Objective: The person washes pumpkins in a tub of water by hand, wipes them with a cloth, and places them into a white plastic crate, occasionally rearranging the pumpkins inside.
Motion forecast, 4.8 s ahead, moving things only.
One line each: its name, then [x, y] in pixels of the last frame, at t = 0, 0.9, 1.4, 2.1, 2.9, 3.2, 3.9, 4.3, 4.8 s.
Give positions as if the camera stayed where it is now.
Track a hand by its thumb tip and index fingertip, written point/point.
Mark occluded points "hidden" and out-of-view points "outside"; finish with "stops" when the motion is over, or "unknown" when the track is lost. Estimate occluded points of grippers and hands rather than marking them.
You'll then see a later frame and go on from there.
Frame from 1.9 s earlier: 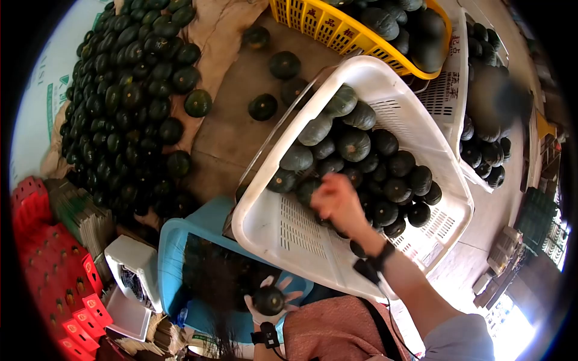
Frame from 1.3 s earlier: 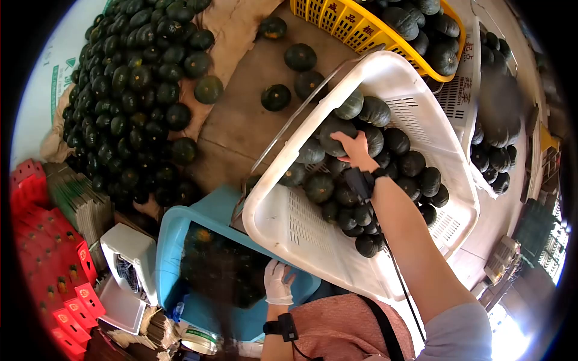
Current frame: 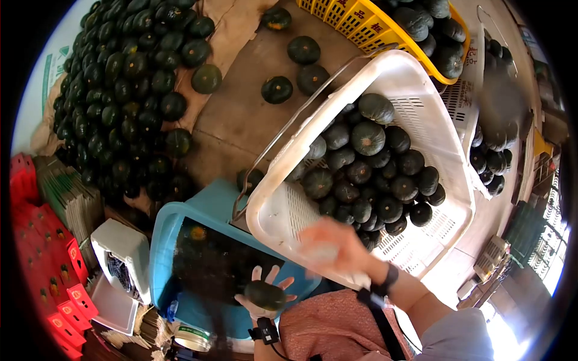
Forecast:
grey-green pumpkin: [314, 147] [268, 291] hidden hidden hidden hidden hidden hidden hidden
round green pumpkin: [368, 138] [368, 138] [365, 147] [253, 262] hidden hidden hidden hidden hidden
dark green pumpkin: hidden hidden hidden hidden [452, 184] [440, 177] [435, 188] [366, 309] [283, 279]
dark green pumpkin: hidden hidden hidden hidden [403, 142] [403, 142] [408, 146] [257, 295] [262, 284]
left hand: [237, 288]/[261, 264] [241, 295]/[254, 269] [259, 259]/[243, 255] [246, 256]/[248, 246] [267, 279]/[253, 272] [407, 183]/[414, 160] [411, 154]/[401, 134] [264, 303]/[244, 288] [272, 284]/[251, 279]
right hand: [310, 253]/[306, 231] [350, 208]/[361, 178] [362, 156]/[377, 144] [372, 127]/[376, 103] [402, 241]/[410, 226] [423, 182]/[444, 172] [417, 194]/[432, 184] [356, 309]/[349, 273] [283, 283]/[276, 274]

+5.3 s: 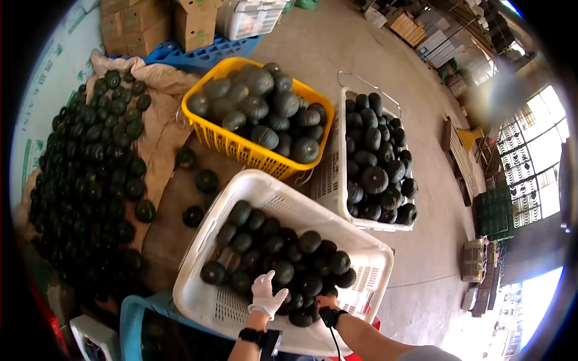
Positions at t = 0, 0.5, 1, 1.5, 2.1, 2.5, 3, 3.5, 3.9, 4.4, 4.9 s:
dark green pumpkin: [281, 272] [284, 268] [215, 355] outside hidden hidden hidden hidden hidden hidden hidden
dark green pumpkin: [328, 291] [313, 279] [254, 357] [232, 348] hidden hidden hidden hidden hidden hidden hidden
dark green pumpkin: [339, 263] [339, 263] [339, 263] [339, 263] [334, 258] [289, 329] [218, 356] hidden hidden hidden hidden
dark green pumpkin: hidden hidden hidden hidden hidden [349, 271] [330, 284] [233, 360] hidden hidden hidden
dark green pumpkin: hidden hidden [326, 294] [326, 294] [326, 294] [326, 294] [326, 294] [321, 296] [318, 302] outside hidden
dark green pumpkin: [301, 317] [301, 317] [301, 317] [301, 317] [301, 317] [301, 317] [301, 317] [301, 317] [301, 317] [296, 315] [284, 347]
left hand: [282, 290]/[269, 270] [290, 274]/[274, 260] [226, 354]/[199, 347] outside/[213, 354] [307, 317]/[296, 309] [296, 332]/[276, 319] [225, 353]/[207, 348] outside/[204, 358] [226, 357]/[206, 352] outside outside/[236, 347]
right hand: [311, 292]/[315, 292] [304, 281]/[318, 277] outside/[256, 340] [229, 360]/[219, 350] [327, 266]/[341, 247] [319, 320]/[315, 293] [328, 292]/[333, 277] [320, 294]/[314, 283] [323, 309]/[318, 294] [289, 322]/[299, 304] [299, 356]/[277, 332]

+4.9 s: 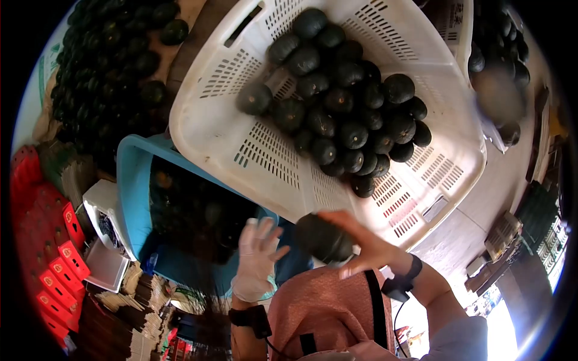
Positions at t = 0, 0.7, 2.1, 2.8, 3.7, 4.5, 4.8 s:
white plastic crate: [330, 108] [330, 108] [330, 108] [338, 111] [343, 109] [339, 112] [341, 115]
dark green pumpkin: [323, 238] [217, 232] hidden hidden hidden hidden hidden
left hand: [273, 266]/[251, 219] [209, 226]/[193, 225] [220, 165]/[171, 156] [199, 92]/[177, 85] [197, 91]/[181, 94] [319, 208]/[307, 201] [322, 210]/[310, 203]
right hand: [340, 267]/[322, 211] [286, 128]/[281, 102] [360, 130]/[373, 111] [247, 98]/[268, 92] [265, 256]/[273, 237] [439, 210]/[437, 206] [438, 214]/[438, 211]

